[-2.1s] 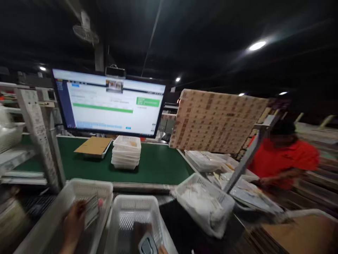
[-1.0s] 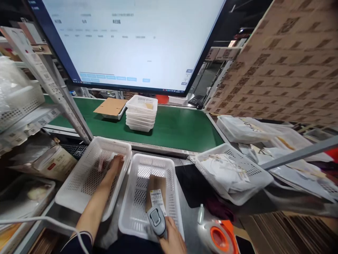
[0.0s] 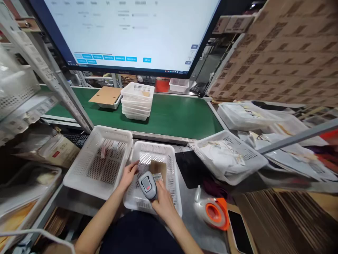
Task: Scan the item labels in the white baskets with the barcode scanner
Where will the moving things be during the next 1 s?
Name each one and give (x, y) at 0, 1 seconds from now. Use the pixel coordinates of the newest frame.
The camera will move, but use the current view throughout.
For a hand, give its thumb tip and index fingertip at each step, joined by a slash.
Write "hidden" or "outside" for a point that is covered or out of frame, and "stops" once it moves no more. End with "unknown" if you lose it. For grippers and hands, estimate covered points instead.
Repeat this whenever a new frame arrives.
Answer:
gray handheld barcode scanner: (147, 185) (142, 174)
right hand: (153, 198)/(151, 190) (147, 185)/(145, 177)

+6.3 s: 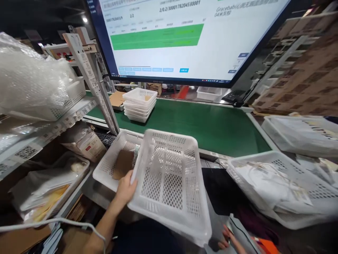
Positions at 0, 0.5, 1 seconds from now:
white plastic basket: (169, 180) (177, 193) (177, 193)
white barcode label: (137, 151) (137, 152) (148, 166)
left hand: (134, 178)/(135, 172) (145, 166)/(142, 162) (151, 167)/(153, 165)

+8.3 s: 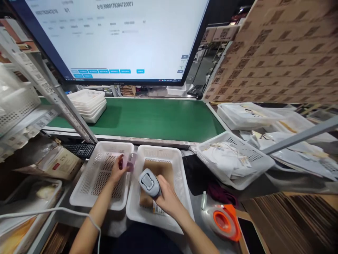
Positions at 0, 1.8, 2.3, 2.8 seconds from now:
gray handheld barcode scanner: (149, 183) hidden (37, 134) hidden

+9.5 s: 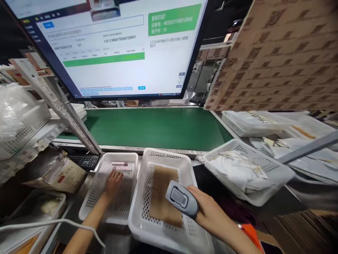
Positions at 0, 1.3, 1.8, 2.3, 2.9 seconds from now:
gray handheld barcode scanner: (181, 198) (161, 193) (169, 205) (183, 205) (158, 185)
slim pink eyeliner box: (123, 168) (127, 166) (144, 171) (165, 208) (165, 208)
slim pink eyeliner box: (120, 164) (120, 164) (120, 164) (120, 163) (136, 161)
left hand: (123, 177)/(124, 179) (127, 163)/(127, 165) (147, 168)/(142, 171) (125, 165)/(126, 164) (138, 166)/(141, 163)
right hand: (191, 209)/(184, 203) (178, 205)/(162, 187) (189, 221)/(170, 199) (200, 220)/(185, 209) (173, 196)/(159, 181)

